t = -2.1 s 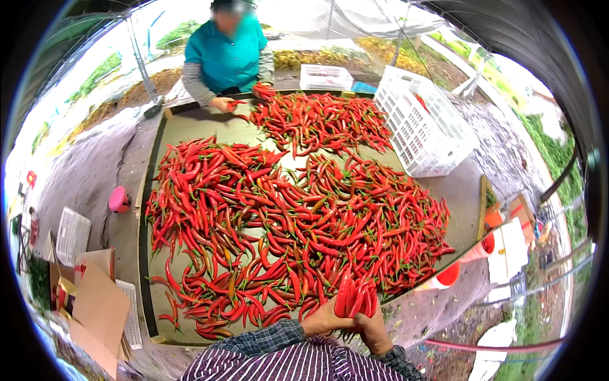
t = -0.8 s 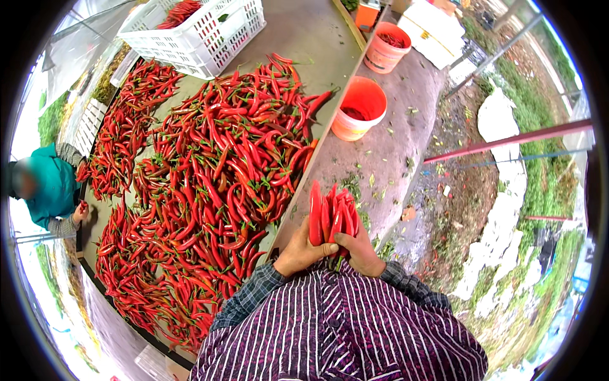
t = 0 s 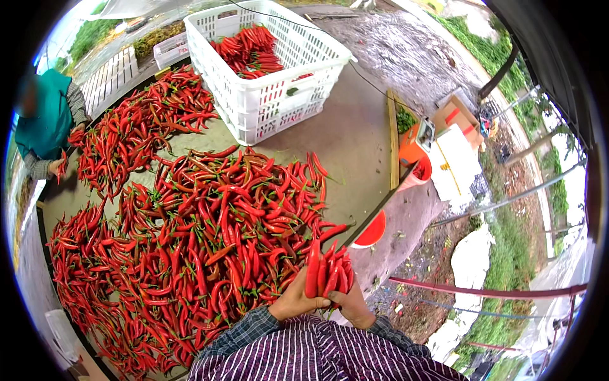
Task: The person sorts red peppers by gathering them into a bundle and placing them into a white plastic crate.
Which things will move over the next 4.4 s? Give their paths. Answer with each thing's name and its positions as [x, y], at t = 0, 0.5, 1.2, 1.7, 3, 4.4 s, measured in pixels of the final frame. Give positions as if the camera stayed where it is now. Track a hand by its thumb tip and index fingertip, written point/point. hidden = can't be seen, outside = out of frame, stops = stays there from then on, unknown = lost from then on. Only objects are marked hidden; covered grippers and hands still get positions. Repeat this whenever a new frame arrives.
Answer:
bundle of red peppers: [328, 271] [296, 233] [320, 170] [327, 92] [237, 40] [229, 95]
left hand: [330, 303]/[321, 261] [317, 266]/[284, 226] [351, 199]/[310, 167] [328, 114]/[295, 102] [239, 29]/[228, 43] [221, 92]/[216, 93]
right hand: [327, 293]/[336, 261] [310, 258]/[300, 211] [352, 179]/[313, 143] [358, 93]/[328, 40] [236, 39]/[234, 44] [222, 103]/[227, 100]

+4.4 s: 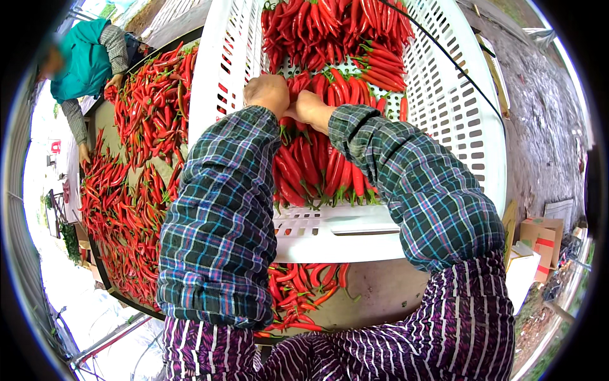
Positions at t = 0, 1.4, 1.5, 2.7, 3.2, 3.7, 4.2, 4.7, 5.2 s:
bundle of red peppers: [289, 107] [314, 100] [314, 100] hidden hidden hidden hidden hidden hidden
left hand: [277, 101]/[272, 96] [290, 65]/[287, 64] [291, 62]/[288, 61] [285, 327]/[282, 315] [286, 339]/[285, 328] [207, 332]/[205, 325] [200, 337]/[198, 333] [180, 321]/[178, 315] [158, 311]/[155, 306]
right hand: [275, 115]/[296, 102] [311, 91]/[319, 88] [312, 88]/[319, 87] [291, 313]/[285, 302] [287, 329]/[289, 316] [212, 339]/[210, 328] [204, 333]/[201, 322] [182, 317]/[181, 307] [154, 302]/[154, 293]

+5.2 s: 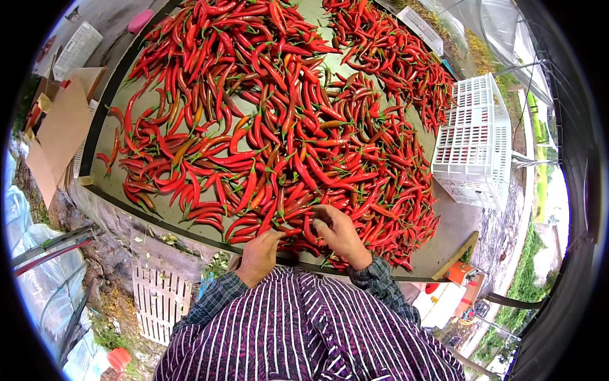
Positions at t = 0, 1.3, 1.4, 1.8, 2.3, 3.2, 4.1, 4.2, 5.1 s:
bundle of red peppers: hidden [329, 121] [308, 130] [242, 150] [271, 162] [311, 158] [288, 173] [284, 174] [280, 169]
left hand: [277, 242]/[282, 233] [263, 206]/[264, 197] [263, 185]/[263, 176] [227, 128]/[238, 135] [263, 134]/[259, 137] [261, 108]/[267, 122] [234, 108]/[232, 101] [237, 100]/[234, 93] [188, 87]/[182, 84]
right hand: [317, 222]/[316, 208] [342, 122]/[345, 113] [323, 135]/[326, 126] [250, 183]/[251, 156] [264, 169]/[268, 162] [298, 151]/[295, 146] [282, 168]/[282, 164] [278, 169]/[280, 165] [269, 165]/[268, 159]

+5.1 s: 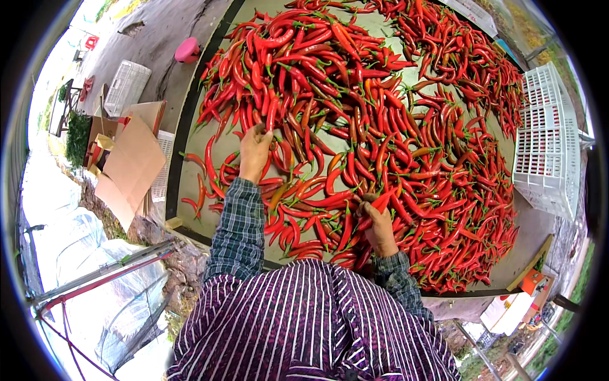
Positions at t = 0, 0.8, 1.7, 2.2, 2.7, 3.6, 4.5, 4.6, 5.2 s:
bundle of red peppers: [378, 207] [359, 199] [370, 208] [364, 202] [312, 201] [355, 208] [356, 226] [355, 223] [361, 228]
long red pepper: hidden hidden hidden hidden hidden [311, 180] [326, 204] [323, 201] [309, 200]
left hand: [269, 130]/[261, 124] [312, 189]/[309, 193] [252, 125]/[238, 112] [255, 148]/[252, 142] [300, 191]/[299, 177] [302, 182]/[310, 189] [321, 213]/[332, 209] [319, 210]/[330, 206] [306, 208]/[312, 208]
right hand: [367, 204]/[365, 196] [350, 205]/[343, 194] [357, 221]/[357, 208] [347, 211]/[350, 197] [319, 200]/[313, 188] [344, 215]/[344, 205] [351, 225]/[349, 220] [349, 224]/[346, 218] [349, 235]/[349, 221]

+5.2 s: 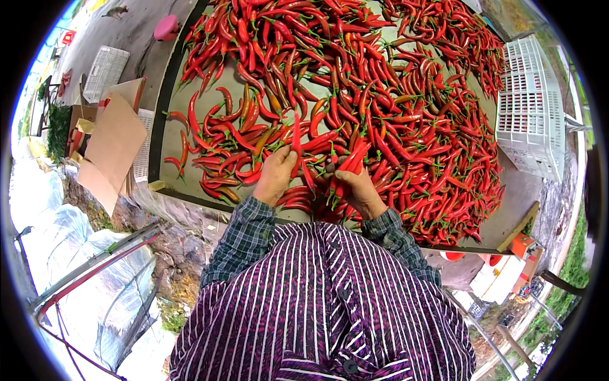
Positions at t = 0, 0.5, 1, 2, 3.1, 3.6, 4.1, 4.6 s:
bundle of red peppers: [350, 167] [355, 163] [366, 159] [370, 168] [366, 173] [371, 169] [372, 150] [372, 153]
left hand: [293, 151]/[299, 152] [267, 170]/[269, 158] [353, 69]/[352, 60] [330, 151]/[329, 135] [342, 74]/[329, 75] [332, 68]/[330, 72] [348, 154]/[367, 145] [354, 158]/[367, 146]
right hand: [338, 173]/[337, 162] [344, 171]/[342, 161] [355, 165]/[355, 155] [359, 176]/[359, 165] [357, 178]/[354, 170] [366, 173]/[359, 166] [374, 150]/[360, 142] [383, 147]/[367, 142]

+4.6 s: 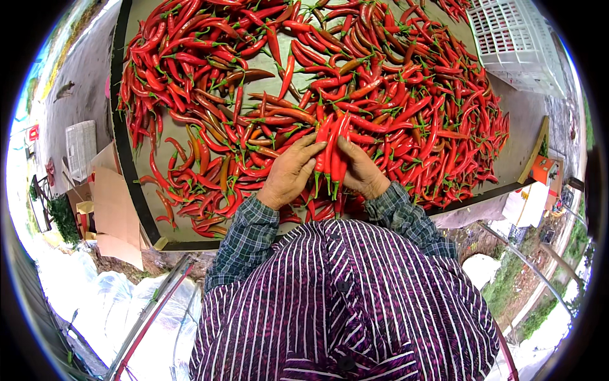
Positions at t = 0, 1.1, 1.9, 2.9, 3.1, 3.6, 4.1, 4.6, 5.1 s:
bundle of red peppers: [331, 148] [341, 135] [356, 147] [369, 117] [344, 133] [340, 149] [334, 162] [326, 162] [326, 169]
long red pepper: hidden [275, 42] [269, 54] [295, 142] [302, 155] [301, 162] [285, 159] [304, 169] hidden
left hand: [313, 162]/[323, 142] [271, 82]/[263, 76] [264, 54]/[275, 59] [286, 152]/[278, 157] [306, 162]/[284, 164] [286, 163]/[293, 154] [259, 141]/[259, 133] [298, 143]/[303, 130] [310, 148]/[319, 138]
right hand: [341, 136]/[322, 135] [345, 140]/[324, 131] [356, 155]/[340, 140] [369, 127]/[345, 109] [339, 155]/[322, 138] [335, 167]/[324, 152] [331, 177]/[315, 163] [324, 177]/[303, 158] [333, 179]/[309, 163]

